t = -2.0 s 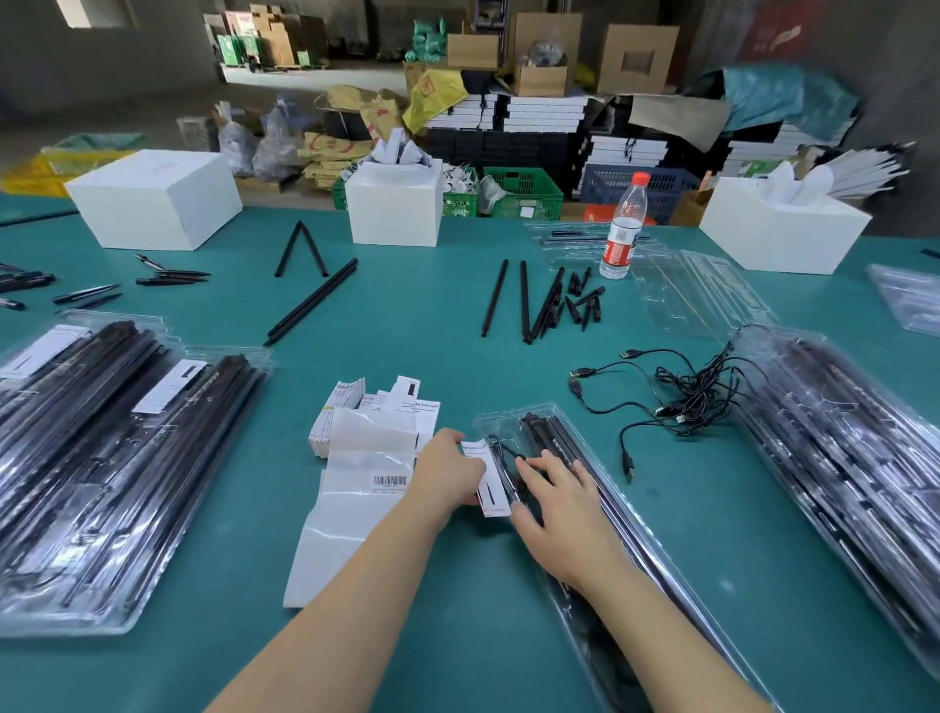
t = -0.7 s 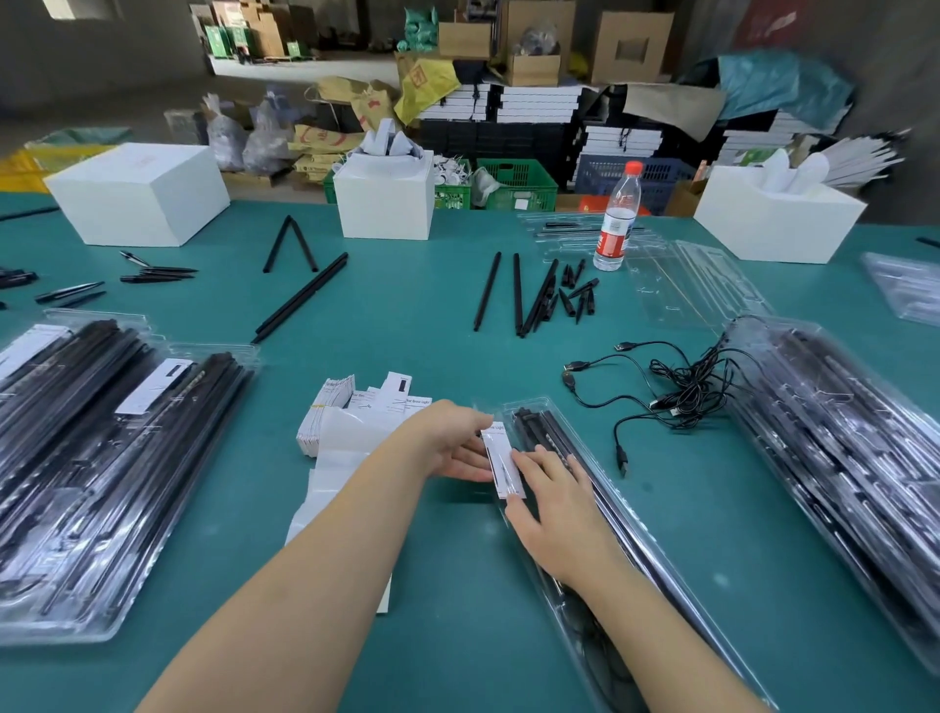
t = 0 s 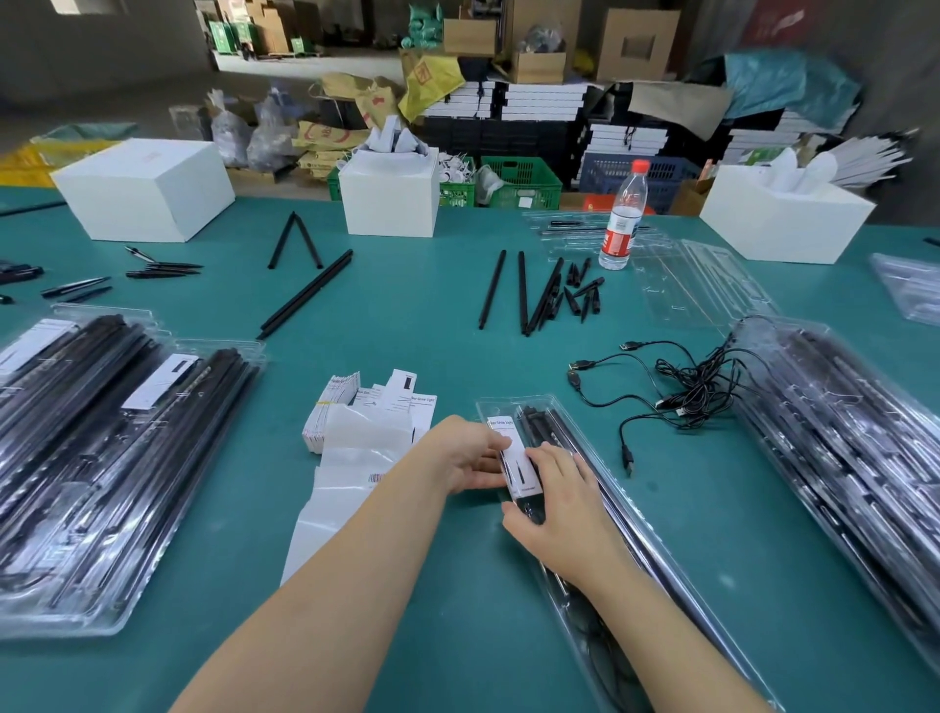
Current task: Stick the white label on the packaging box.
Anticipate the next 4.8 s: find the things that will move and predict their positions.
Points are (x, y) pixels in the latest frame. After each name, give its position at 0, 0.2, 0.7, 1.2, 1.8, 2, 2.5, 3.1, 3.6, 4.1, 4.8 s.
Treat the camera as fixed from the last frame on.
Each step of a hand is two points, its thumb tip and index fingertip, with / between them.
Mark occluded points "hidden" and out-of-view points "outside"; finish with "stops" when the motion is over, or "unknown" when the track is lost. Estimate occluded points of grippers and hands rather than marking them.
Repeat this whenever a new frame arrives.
clear plastic package of black rods: (605, 544) (606, 544) (606, 544) (606, 545) (601, 545) (602, 546) (601, 543) (591, 528) stops
left hand: (505, 451)/(506, 449) (494, 451)/(501, 444) (499, 451)/(500, 446) (494, 448)/(475, 439) (488, 478)/(482, 452) (499, 478)/(472, 451) (474, 463)/(481, 468) (460, 426)/(468, 415) (458, 424)/(473, 422) (468, 422)/(479, 452) (489, 437)/(471, 428)
right hand: (508, 500)/(521, 451) (507, 501)/(522, 453) (498, 501)/(515, 454) (495, 510)/(514, 460) (507, 497)/(514, 460) (509, 497)/(515, 456) (505, 504)/(508, 462) (505, 500)/(508, 461) (511, 494)/(510, 459) (511, 493)/(510, 461) (508, 497)/(511, 474)

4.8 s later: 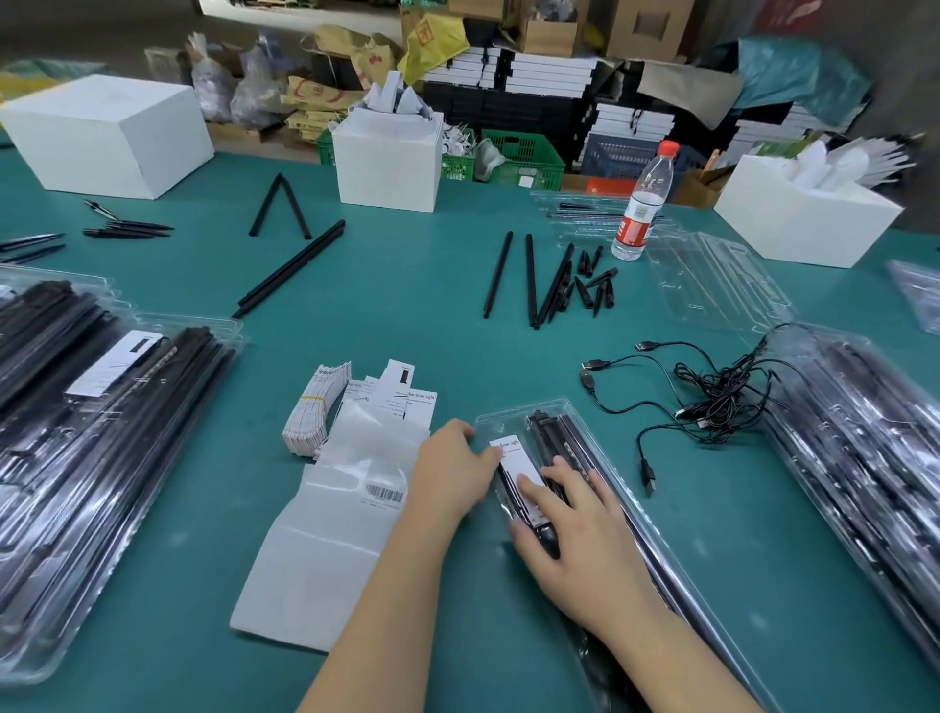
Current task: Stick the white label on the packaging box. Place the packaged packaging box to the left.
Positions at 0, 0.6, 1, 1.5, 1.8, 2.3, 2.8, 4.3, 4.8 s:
clear plastic package of black rods: (605, 550) (602, 554) (606, 556) (586, 543) (579, 547) (577, 550) (550, 517) (527, 500) (530, 497)
small white product card: (521, 479) (524, 479) (537, 470) (524, 472) (514, 484) (515, 491) (500, 435) (532, 403) (534, 404)
left hand: (496, 445)/(475, 433) (511, 486)/(488, 428) (519, 473)/(500, 407) (501, 402)/(486, 433) (492, 408)/(476, 439) (488, 412)/(474, 439) (484, 398)/(505, 417) (512, 420)/(514, 413) (349, 481)/(295, 428)
right hand: (519, 519)/(520, 488) (510, 513)/(515, 479) (523, 411)/(518, 398) (495, 406)/(499, 406) (487, 410)/(490, 415) (494, 423)/(489, 420) (493, 369)/(490, 354) (554, 507)/(554, 466) (581, 492)/(564, 479)

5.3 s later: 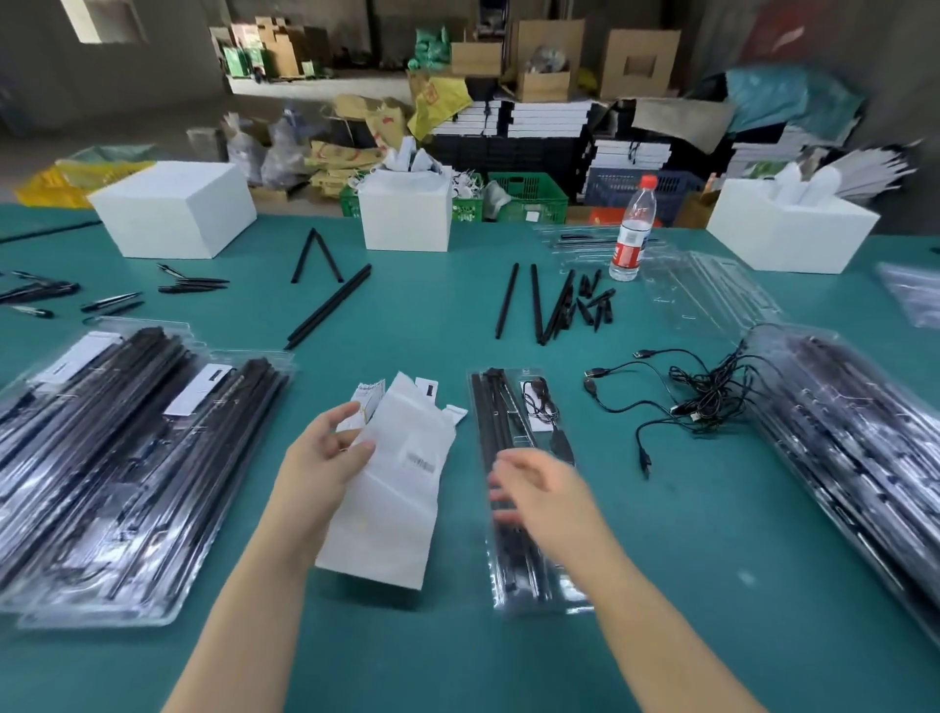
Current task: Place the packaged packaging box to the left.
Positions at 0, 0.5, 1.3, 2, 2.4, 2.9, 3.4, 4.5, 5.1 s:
white barcode label backing sheet: (389, 485) (388, 482) (395, 492) (384, 534) stops
white barcode sticker: (419, 463) (416, 456) (422, 471) (447, 482) (462, 489) (492, 476) (522, 486) (572, 506) (582, 528)
left hand: (377, 437)/(365, 405) (344, 444)/(336, 399) (417, 479)/(427, 473) (375, 436)/(389, 428) (443, 504)/(465, 481) (485, 489)/(477, 470) (514, 485)/(515, 495) (579, 480)/(576, 482) (598, 519)/(593, 512)
right hand: (497, 465)/(493, 456) (422, 489)/(410, 491) (421, 489)/(408, 501) (442, 498)/(445, 464) (465, 463)/(460, 470) (506, 466)/(498, 468) (537, 492)/(544, 491) (582, 512)/(585, 507) (593, 571)/(598, 516)

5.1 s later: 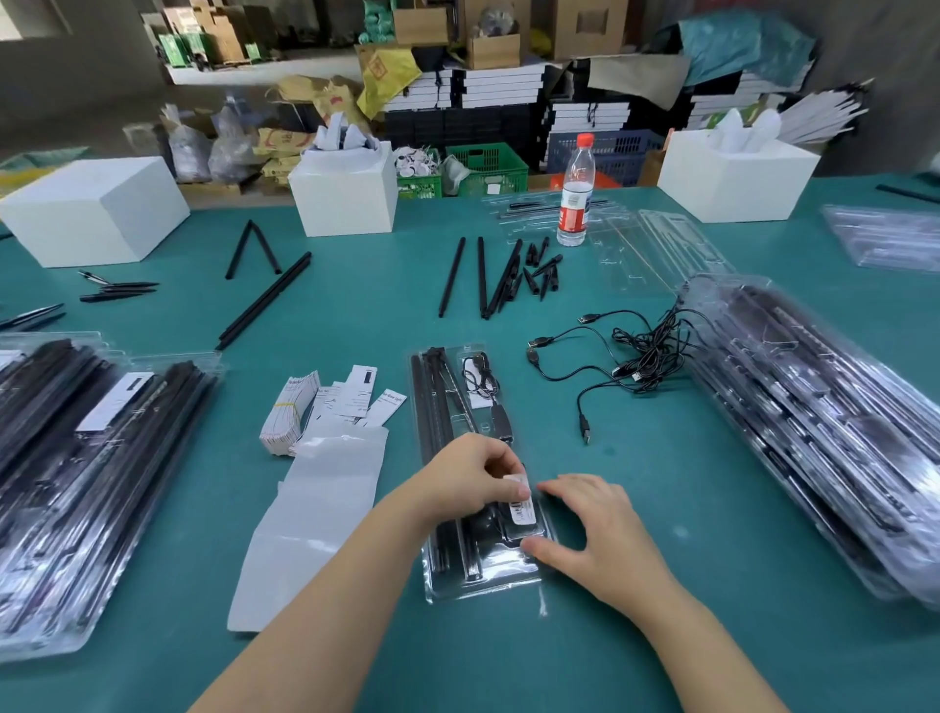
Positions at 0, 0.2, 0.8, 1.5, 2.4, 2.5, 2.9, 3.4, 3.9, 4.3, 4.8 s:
clear plastic package of black rods: (470, 460) (470, 460) (470, 460) (470, 460) (470, 460) (470, 460) (470, 460) (468, 461) (477, 431) (350, 327) (52, 479)
small white product card: (477, 382) (477, 382) (477, 382) (477, 382) (477, 382) (477, 382) (477, 382) (477, 382) (497, 377) (335, 385) (83, 397)
left hand: (530, 490)/(524, 484) (531, 497)/(524, 484) (526, 502)/(526, 484) (531, 467)/(523, 453) (517, 472)/(516, 448) (525, 487)/(516, 448) (518, 495)/(510, 450) (435, 457)/(412, 444) (473, 437)/(466, 411) (334, 395)/(361, 301) (97, 508)/(110, 424)
right hand: (523, 543)/(533, 486) (525, 540)/(532, 494) (532, 544)/(530, 529) (541, 522)/(548, 547) (554, 508)/(542, 523) (552, 509)/(533, 514) (538, 520)/(522, 500) (537, 521)/(526, 504) (541, 526)/(529, 502) (557, 519)/(561, 478) (563, 523)/(560, 496)

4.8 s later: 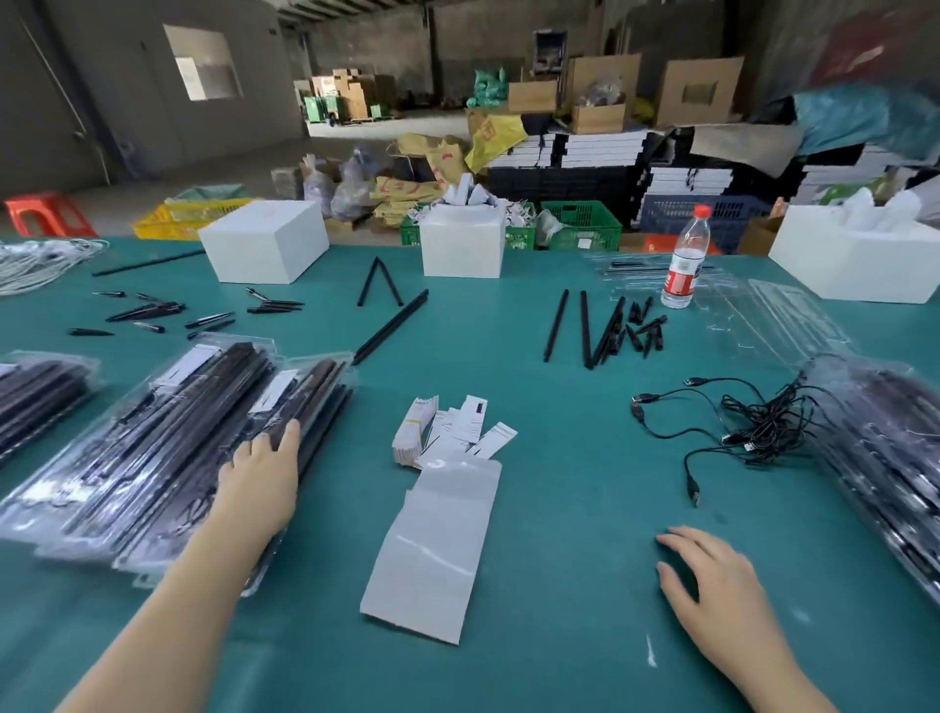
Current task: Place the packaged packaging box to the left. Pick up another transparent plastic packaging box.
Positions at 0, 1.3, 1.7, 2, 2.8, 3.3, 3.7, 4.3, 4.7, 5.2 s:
white barcode label backing sheet: (435, 541) (484, 530) (502, 522) (491, 481) (413, 510) (340, 558) (321, 537) stops
clear plastic package of black rods: (903, 448) (903, 448) (903, 448) (903, 448) (903, 448) (903, 448) outside (863, 437) (633, 432) (652, 531)
black data cable: hidden hidden hidden hidden hidden hidden hidden (694, 364) (512, 361) (482, 433)
left hand: (269, 483)/(286, 416) (444, 547)/(459, 522) (472, 517)/(471, 484) (450, 445)/(459, 454) (406, 482)/(411, 473) (377, 513)/(381, 489) (428, 476)/(425, 471) (527, 493)/(522, 478) (539, 400)/(484, 348) (478, 407)/(502, 400)
right hand: (666, 582)/(664, 553) (505, 628)/(500, 554) (533, 517)/(523, 489) (596, 439)/(537, 450) (524, 479)/(538, 460) (579, 483)/(587, 458) (866, 432)/outside (811, 461)/(813, 398) (652, 472)/(640, 400) (632, 577)/(602, 470)

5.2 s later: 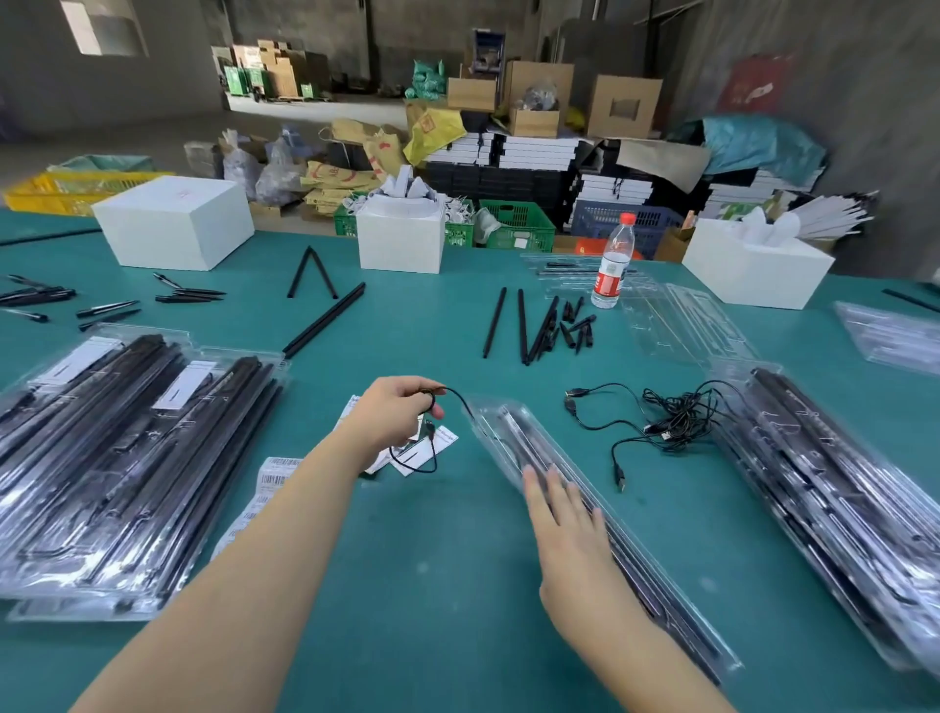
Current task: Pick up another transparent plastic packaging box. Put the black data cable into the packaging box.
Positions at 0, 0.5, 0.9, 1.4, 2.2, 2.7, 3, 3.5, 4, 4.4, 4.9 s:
clear plastic package of black rods: (585, 517) (604, 545) stops
black data cable: (423, 429) (455, 463) (474, 458) (462, 439) (477, 450) (484, 452) (493, 458) (466, 466) (461, 467) (460, 475) (457, 459)
left hand: (419, 404)/(443, 396) (436, 481)/(457, 484) (466, 456)/(455, 443) (449, 416)/(459, 412) (454, 452)/(467, 426) (455, 475)/(471, 469) (441, 490)/(417, 504) (451, 463)/(453, 456) (450, 460)/(450, 457) (470, 481)/(477, 458) (437, 440)/(433, 470)
right hand: (566, 562)/(539, 462) (499, 498)/(504, 449) (486, 447)/(477, 450) (459, 452)/(463, 451) (468, 440)/(460, 440) (473, 441)/(465, 448) (485, 452)/(479, 463) (458, 469)/(451, 468) (447, 472)/(441, 473) (458, 483)/(459, 499) (457, 470)/(451, 459)

